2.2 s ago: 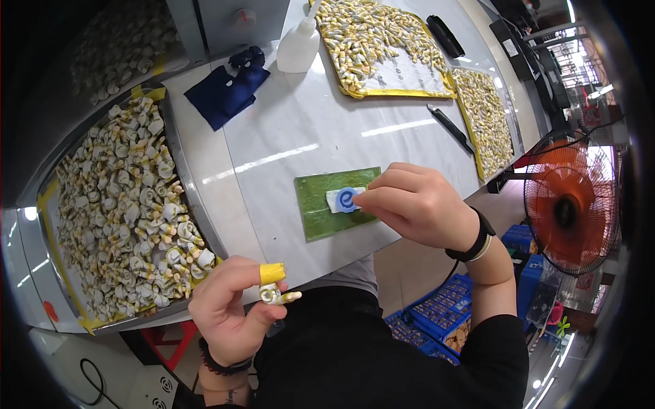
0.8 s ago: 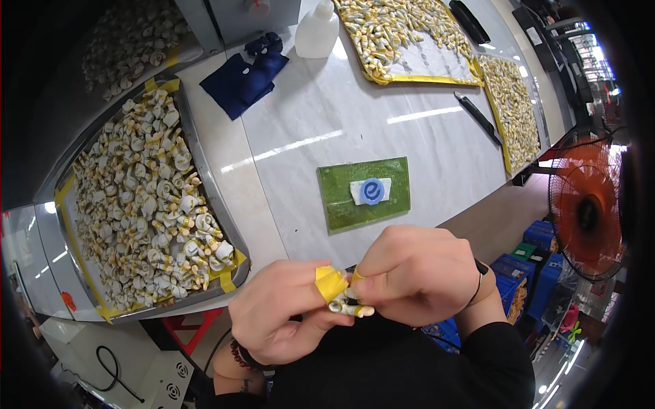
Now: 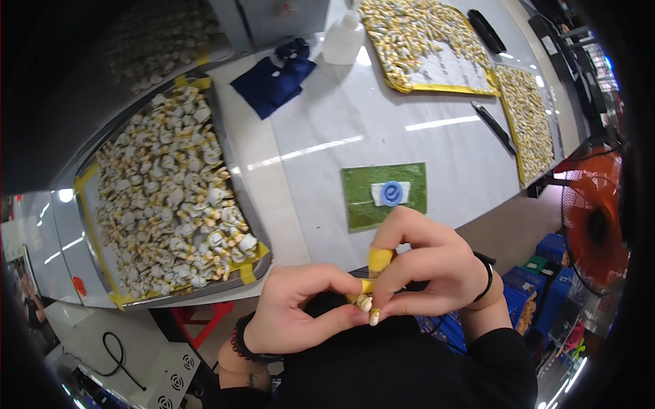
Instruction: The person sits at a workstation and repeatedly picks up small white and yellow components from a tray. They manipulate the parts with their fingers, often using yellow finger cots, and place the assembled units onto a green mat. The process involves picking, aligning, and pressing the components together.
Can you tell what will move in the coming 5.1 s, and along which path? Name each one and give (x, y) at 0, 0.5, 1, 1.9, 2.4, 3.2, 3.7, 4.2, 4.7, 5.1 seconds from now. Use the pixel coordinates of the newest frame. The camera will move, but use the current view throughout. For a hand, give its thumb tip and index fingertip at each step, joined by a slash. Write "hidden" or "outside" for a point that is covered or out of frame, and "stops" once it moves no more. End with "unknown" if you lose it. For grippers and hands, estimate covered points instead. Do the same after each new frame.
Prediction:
white and yellow figurine torso: hidden hidden hidden (312, 299) (318, 285) (338, 284) (352, 292) (346, 285) (330, 291) (329, 289)
small white and yellow figurine arm: hidden hidden hidden hidden hidden (369, 281) (367, 287) (364, 294) (347, 299) (346, 296)
left hand: (359, 313)/(352, 292) (121, 122)/(113, 95) (81, 167)/(99, 157) (316, 320)/(322, 274) (317, 308)/(315, 268) (311, 278)/(344, 278) (327, 272)/(375, 268) (359, 304)/(347, 260) (351, 303)/(334, 270) (346, 300)/(329, 268)
right hand: (379, 317)/(371, 295) (409, 284)/(414, 256) (507, 123)/(508, 111) (447, 135)/(439, 130) (423, 203)/(412, 193) (392, 271)/(388, 267) (375, 274)/(362, 267) (390, 280)/(380, 283) (545, 137)/(547, 123) (520, 120)/(522, 116)

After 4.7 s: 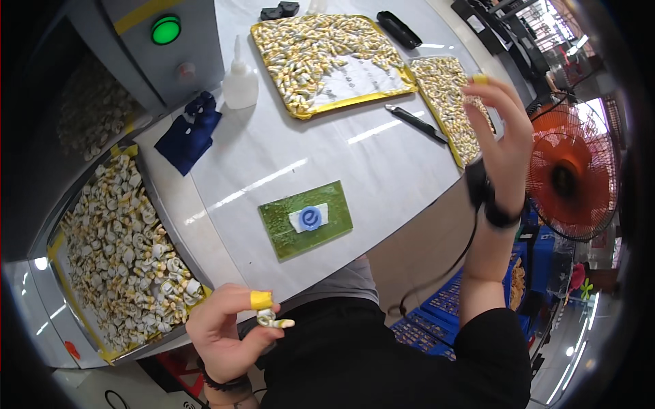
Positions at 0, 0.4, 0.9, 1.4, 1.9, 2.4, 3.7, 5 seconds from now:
white and yellow figurine torso: (266, 318) (266, 316) (270, 313) (267, 323) (282, 333) (295, 341) (295, 327) (317, 341)
small white and yellow figurine arm: (283, 323) (283, 320) (287, 315) (286, 326) (303, 336) (316, 341) (291, 331) (323, 345)
small white and yellow figurine arm: hidden hidden hidden hidden (301, 318) (302, 328) (306, 338) (331, 353)
left hand: (288, 326)/(266, 299) (284, 324)/(262, 297) (288, 324)/(264, 296) (290, 337)/(263, 308) (305, 340)/(271, 316) (319, 347)/(286, 329) (302, 335)/(297, 308) (330, 343)/(316, 325)
right hand: (470, 117)/(468, 103) (452, 106)/(453, 102) (417, 138)/(417, 134) (349, 227)/(337, 221) (323, 308)/(318, 298) (318, 314)/(308, 310) (319, 330)/(306, 316) (329, 341)/(326, 328)

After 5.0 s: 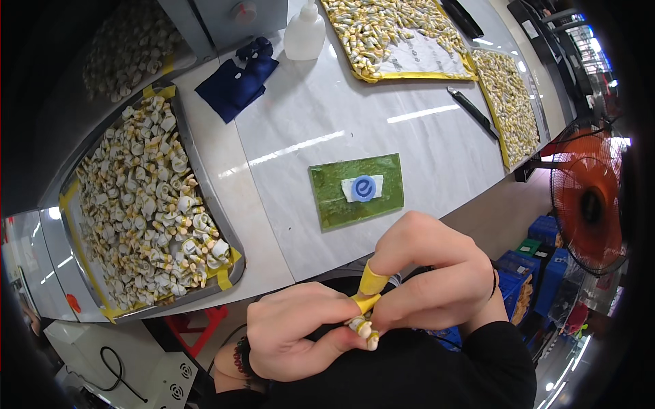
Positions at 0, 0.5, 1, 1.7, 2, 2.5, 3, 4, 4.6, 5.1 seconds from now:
small white and yellow figurine arm: (365, 330) (356, 313) (364, 319) hidden hidden hidden hidden hidden hidden hidden
small white and yellow figurine arm: (372, 340) (365, 329) (372, 333) hidden hidden hidden hidden hidden hidden hidden
white and yellow figurine torso: hidden hidden hidden hidden hidden (263, 385) (308, 265) (321, 269) (339, 293) (344, 296)
small white and yellow figurine arm: hidden hidden hidden hidden hidden hidden hidden (366, 213) (363, 258) (358, 305)
left hand: (370, 329)/(359, 307) (363, 323)/(362, 294) (367, 329)/(364, 304) (107, 193)/(96, 148) (117, 104)/(109, 84) (281, 392)/(250, 364) (308, 286)/(311, 249) (313, 275)/(315, 263) (323, 282)/(337, 282) (354, 313)/(335, 283)
right hand: (374, 327)/(377, 313) (378, 326)/(381, 308) (377, 323)/(377, 314) (403, 284)/(411, 256) (434, 260)/(445, 240) (471, 60)/(468, 55) (468, 55)/(463, 53) (391, 213)/(384, 202) (359, 275)/(348, 271) (380, 292)/(377, 288)

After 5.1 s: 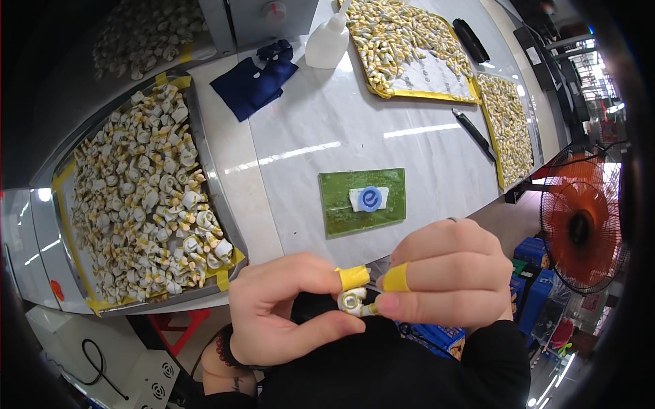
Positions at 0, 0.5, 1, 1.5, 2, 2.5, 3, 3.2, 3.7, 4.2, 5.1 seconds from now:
white and yellow figurine torso: (352, 301) (356, 314) (324, 309) (303, 305) (302, 309) (298, 307) (344, 313) (351, 320) (352, 322) (351, 304) (365, 323)
small white and yellow figurine arm: (369, 309) (374, 321) (346, 317) (315, 317) (317, 319) (313, 317) (367, 320) (373, 325) (376, 329) (341, 317) (368, 327)
small white and yellow figurine arm: hidden hidden hidden hidden (415, 193) (399, 236) (368, 300) (366, 307) (369, 310) (360, 321) (377, 340)
left hand: (360, 318)/(344, 288) (364, 328)/(344, 303) (343, 321)/(323, 286) (318, 321)/(301, 286) (317, 325)/(301, 284) (321, 329)/(301, 284) (360, 320)/(345, 296) (365, 326)/(352, 305) (367, 329)/(351, 307) (362, 315)/(350, 282) (368, 336)/(367, 317)
right hand: (390, 297)/(390, 292) (387, 310)/(408, 314) (462, 262)/(461, 258) (497, 119)/(497, 116) (433, 190)/(426, 180) (392, 213)/(382, 203) (380, 294)/(384, 289) (368, 305)/(383, 305) (372, 308)/(387, 304) (387, 310)/(388, 292) (383, 344)/(387, 320)

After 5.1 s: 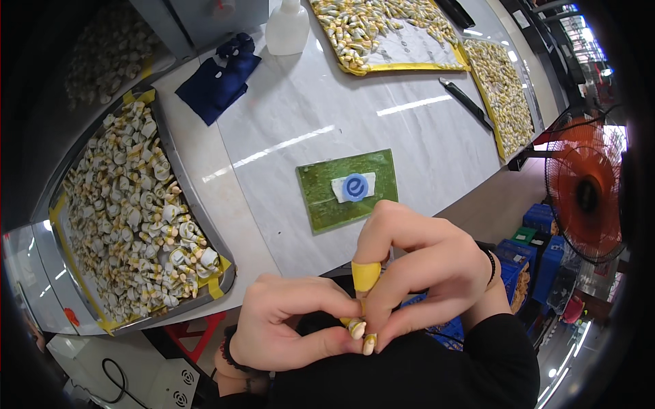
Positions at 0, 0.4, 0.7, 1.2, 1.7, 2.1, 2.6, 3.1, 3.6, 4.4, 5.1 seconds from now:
white and yellow figurine torso: (355, 326) (350, 317) (153, 256) hidden hidden hidden hidden hidden hidden hidden hidden
white and yellow figurine torso: hidden hidden hidden hidden hidden hidden (244, 307) (262, 320) (284, 294) (285, 274) (340, 298)
left hand: (361, 339)/(359, 319) (349, 329)/(350, 307) (156, 277)/(140, 251) (91, 103)/(79, 83) (181, 362)/(183, 349) (236, 364)/(248, 350) (229, 331)/(254, 258) (246, 349)/(268, 285) (272, 320)/(288, 266) (256, 286)/(297, 258) (318, 275)/(342, 290)
right hand: (374, 349)/(377, 324) (365, 337)/(363, 317) (378, 308)/(367, 276) (419, 270)/(422, 242) (485, 75)/(484, 68) (462, 64)/(459, 58) (453, 57)/(454, 55) (455, 89)/(452, 82) (398, 196)/(376, 194) (376, 199)/(365, 194) (359, 271)/(342, 271)

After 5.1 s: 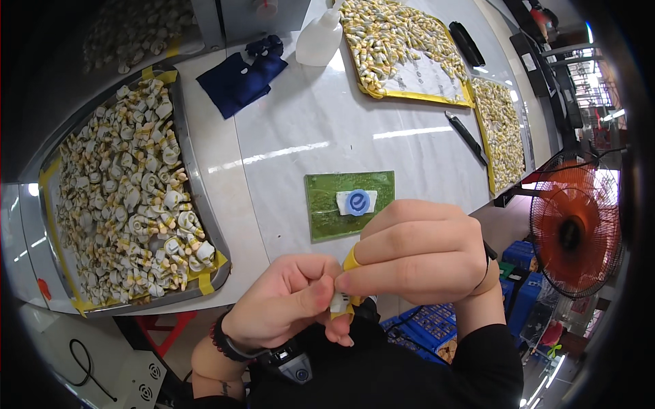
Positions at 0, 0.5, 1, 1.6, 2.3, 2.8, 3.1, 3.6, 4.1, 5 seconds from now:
white and yellow figurine torso: (339, 303) (342, 292) (326, 304) (301, 311) (295, 319) (278, 307) (309, 317) (325, 325) (325, 312) (345, 329)
small white and yellow figurine arm: hidden (360, 300) (348, 315) (314, 322) (313, 330) (299, 316) (335, 323) (349, 332) (345, 327) (344, 333)
small white and yellow figurine arm: hidden hidden hidden hidden hidden hidden hidden (343, 313) (346, 306) (358, 346)
left hand: (322, 279)/(340, 297) (353, 316)/(340, 277) (344, 320)/(323, 279) (309, 338)/(305, 280) (303, 337)/(297, 294) (293, 329)/(275, 281) (336, 347)/(302, 290) (346, 334)/(324, 308) (347, 312)/(322, 286) (349, 342)/(348, 324)
right hand: (362, 278)/(348, 276) (383, 287)/(374, 276) (459, 229)/(471, 206) (490, 125)/(490, 122) (394, 221)/(384, 205) (386, 223)/(375, 212) (375, 255)/(378, 247) (350, 311)/(367, 312) (360, 310)/(365, 302) (359, 348)/(361, 329)

